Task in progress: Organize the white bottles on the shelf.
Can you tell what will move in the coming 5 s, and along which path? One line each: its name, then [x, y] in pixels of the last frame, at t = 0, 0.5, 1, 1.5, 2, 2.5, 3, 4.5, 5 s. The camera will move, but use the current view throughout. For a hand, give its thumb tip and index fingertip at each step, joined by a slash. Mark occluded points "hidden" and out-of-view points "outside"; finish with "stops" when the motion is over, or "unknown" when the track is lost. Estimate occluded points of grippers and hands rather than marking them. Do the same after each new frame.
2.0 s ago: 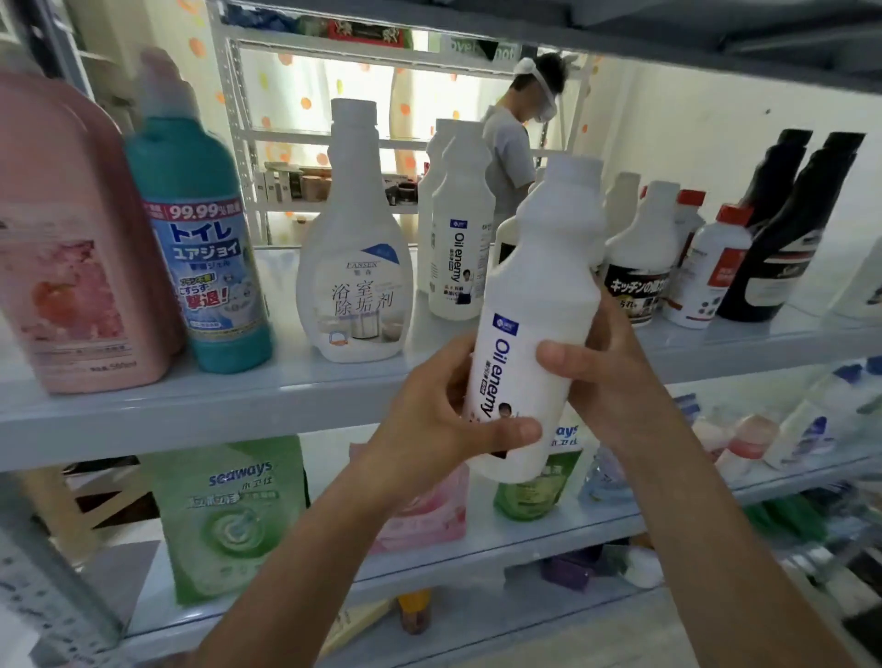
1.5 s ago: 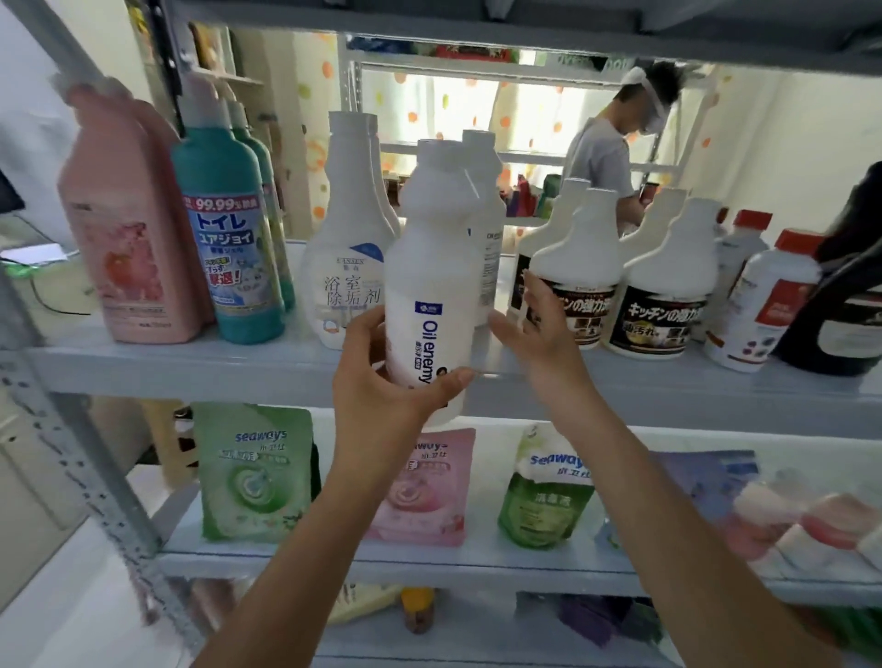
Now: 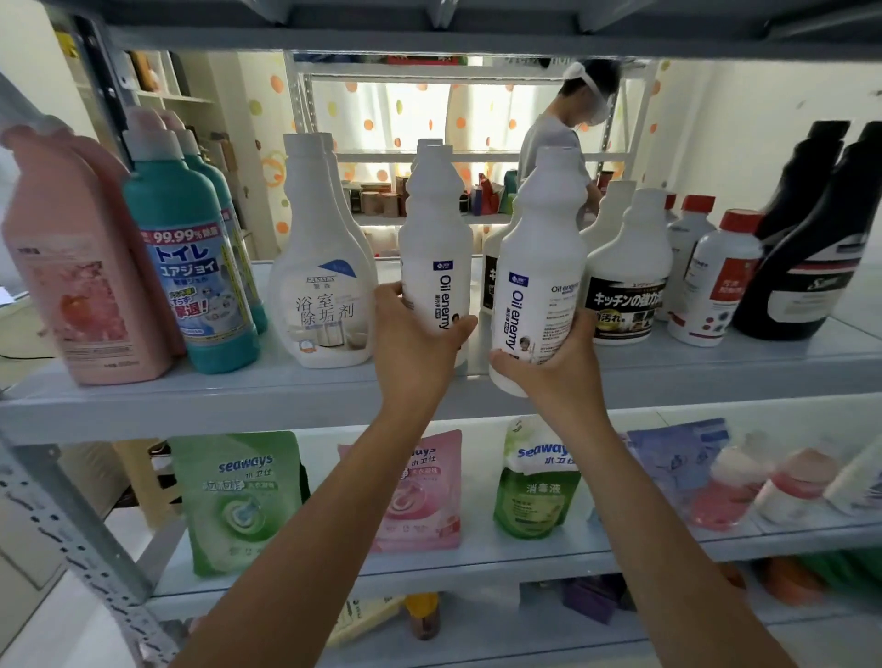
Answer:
white Oil enemy bottle: [540, 275] [487, 518] [450, 569] [444, 581] [450, 567] [445, 574] [455, 600] [486, 549] [489, 551]
left hand: [474, 313]/[416, 287] [494, 388]/[513, 393] [450, 446]/[437, 462] [433, 448]/[431, 458] [441, 438]/[436, 456] [470, 476]/[452, 498] [498, 502]/[476, 522] [503, 490]/[521, 477] [523, 486]/[482, 438]
right hand: [485, 356]/[542, 304] [517, 651]/[456, 546] [437, 659]/[457, 562] [417, 660]/[443, 550] [421, 636]/[454, 538] [419, 661]/[442, 540] outside/[422, 558] [442, 589]/[503, 504] [434, 587]/[499, 500]

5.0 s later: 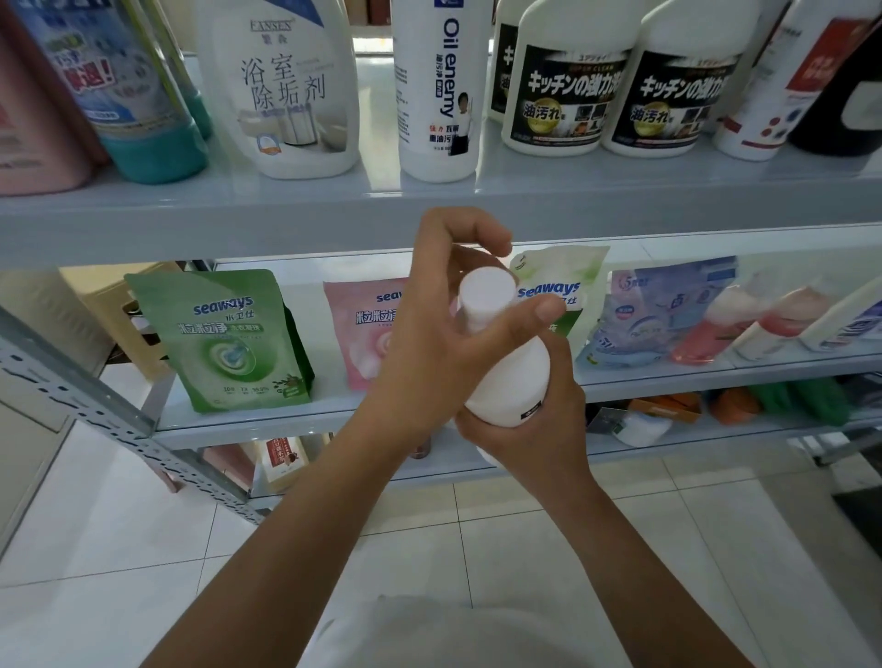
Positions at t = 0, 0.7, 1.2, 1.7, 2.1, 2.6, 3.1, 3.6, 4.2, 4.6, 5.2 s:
white Oil enemy bottle: [441, 72] [441, 72] [441, 72] [441, 72] [441, 72] [441, 72] [441, 72] [441, 72] [441, 72] outside outside
white Oil enemy bottle: [506, 369] [510, 348] [517, 330] [536, 299] [536, 280] [535, 271] [506, 278] [498, 283] [577, 114] [594, 22] [556, 25]
left hand: [557, 294]/[506, 243] [534, 257]/[547, 217] [555, 208]/[569, 165] [580, 100]/[606, 85] [580, 59]/[584, 65] outside [551, 52]/outside [531, 146]/[531, 129] [445, 6]/outside [490, 103]/[417, 43] [447, 135]/[369, 63]
right hand: [443, 406]/[516, 321] [461, 387]/[510, 301] [485, 377]/[499, 290] [506, 350]/[484, 272] [499, 321]/[476, 253] [499, 312]/[477, 253] [487, 344]/[459, 238] [482, 260]/[432, 209] [496, 238]/[553, 142] [528, 138]/[598, 38] [500, 125]/[566, 19]

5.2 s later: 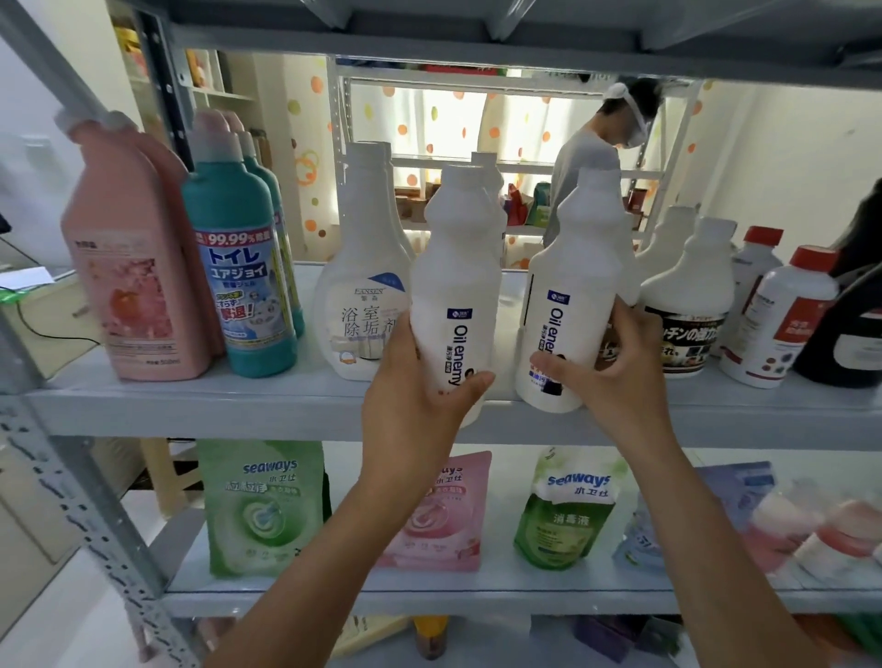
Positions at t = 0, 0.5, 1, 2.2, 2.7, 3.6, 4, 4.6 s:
white Oil enemy bottle: [455, 300] [376, 287] [356, 297] [371, 296] [464, 295] [421, 279] stops
white Oil enemy bottle: [489, 207] [489, 207] [463, 234] [436, 289] [571, 432] [725, 466] hidden hidden
left hand: [490, 371]/[435, 317] [409, 369]/[352, 316] [369, 367]/[317, 312] [362, 371]/[312, 313] [488, 375]/[425, 319] [587, 365]/[505, 315] unknown
right hand: [532, 358]/[582, 290] [553, 344]/[634, 309] [454, 285]/[496, 259] [419, 345]/[482, 316] [505, 521]/[559, 453] [660, 524]/[629, 474] unknown

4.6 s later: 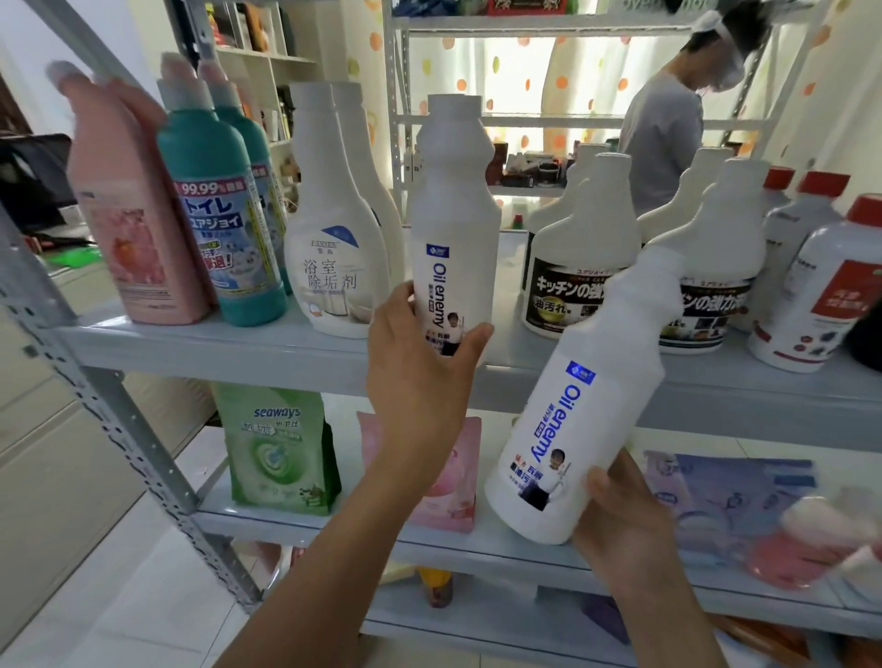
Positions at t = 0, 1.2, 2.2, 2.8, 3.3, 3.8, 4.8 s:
white Oil enemy bottle: hidden [461, 569] [455, 580] [424, 565] [475, 508] [480, 518] [520, 530]

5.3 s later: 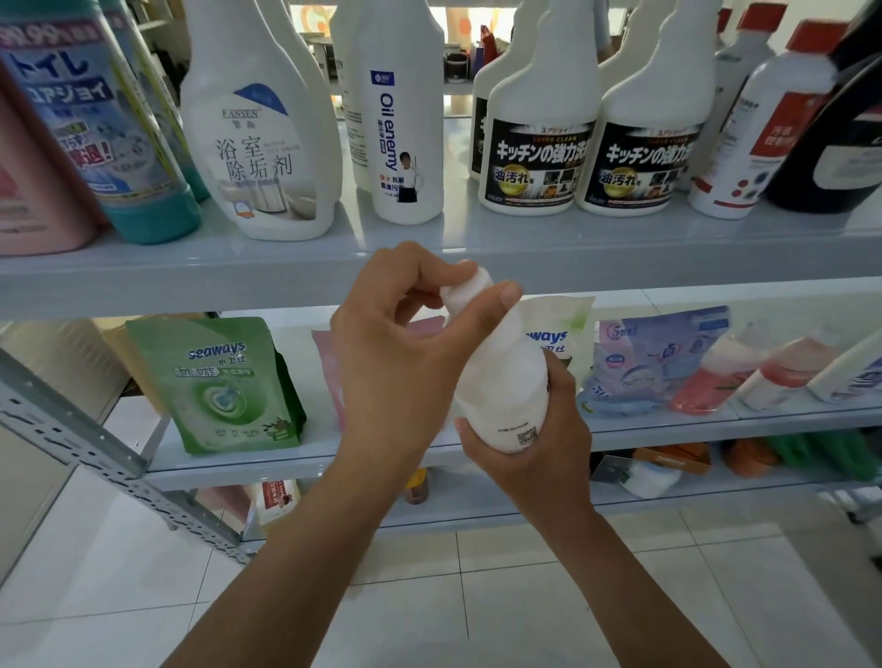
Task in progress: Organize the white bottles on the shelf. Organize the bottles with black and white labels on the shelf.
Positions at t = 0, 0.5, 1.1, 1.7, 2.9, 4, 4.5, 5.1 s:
white Oil enemy bottle: [499, 372] [480, 357] [474, 392] [469, 380] [457, 384] [489, 107] [423, 97] [415, 90]
left hand: [511, 282]/[471, 285] [473, 276]/[448, 259] [439, 245]/[462, 237] [454, 225]/[442, 217] [460, 208]/[445, 216] [362, 285]/[348, 242] [374, 275]/[356, 243] [374, 277]/[360, 240]
right hand: [453, 422]/[520, 342] [442, 411]/[508, 326] [457, 465]/[449, 366] [449, 452]/[435, 356] [443, 415]/[384, 391] [426, 230]/[453, 161] [382, 193]/[410, 134] [380, 182]/[409, 147]

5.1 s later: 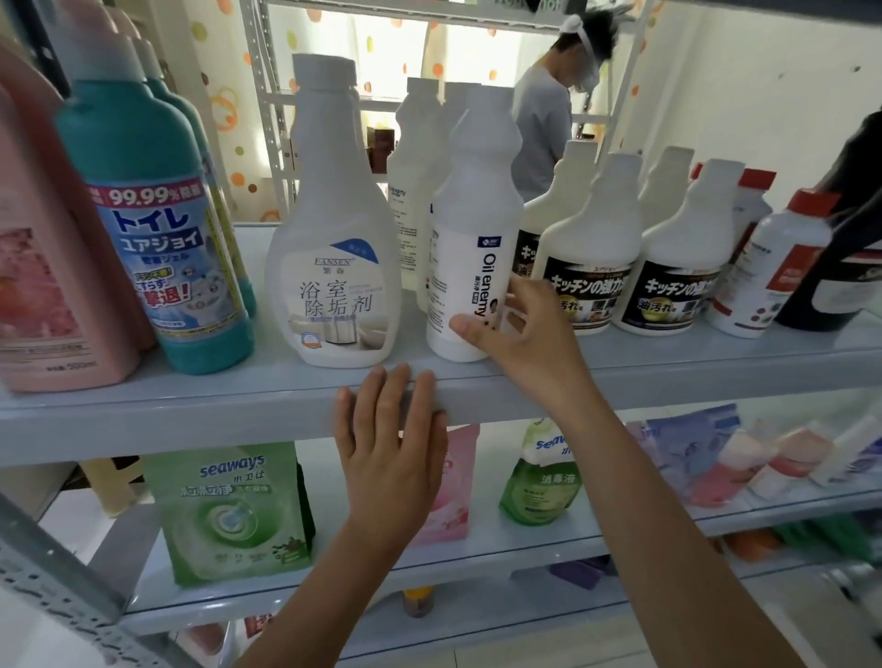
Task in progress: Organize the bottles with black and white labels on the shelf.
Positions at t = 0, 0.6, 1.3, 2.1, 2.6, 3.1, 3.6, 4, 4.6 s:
white Oil enemy bottle: [474, 231] [437, 257] stops
white kitchen cleaner bottle with black label: [588, 252] [603, 258] [774, 399] [756, 493] [743, 506] [731, 517] [737, 534] [740, 515] [787, 551]
left hand: [432, 403]/[419, 366] [547, 399]/[534, 361] [751, 451]/[654, 359] [816, 573]/[742, 484] unknown
right hand: [448, 317]/[470, 281] [585, 206]/[622, 152] [852, 350]/outside [764, 396]/[812, 400] unknown

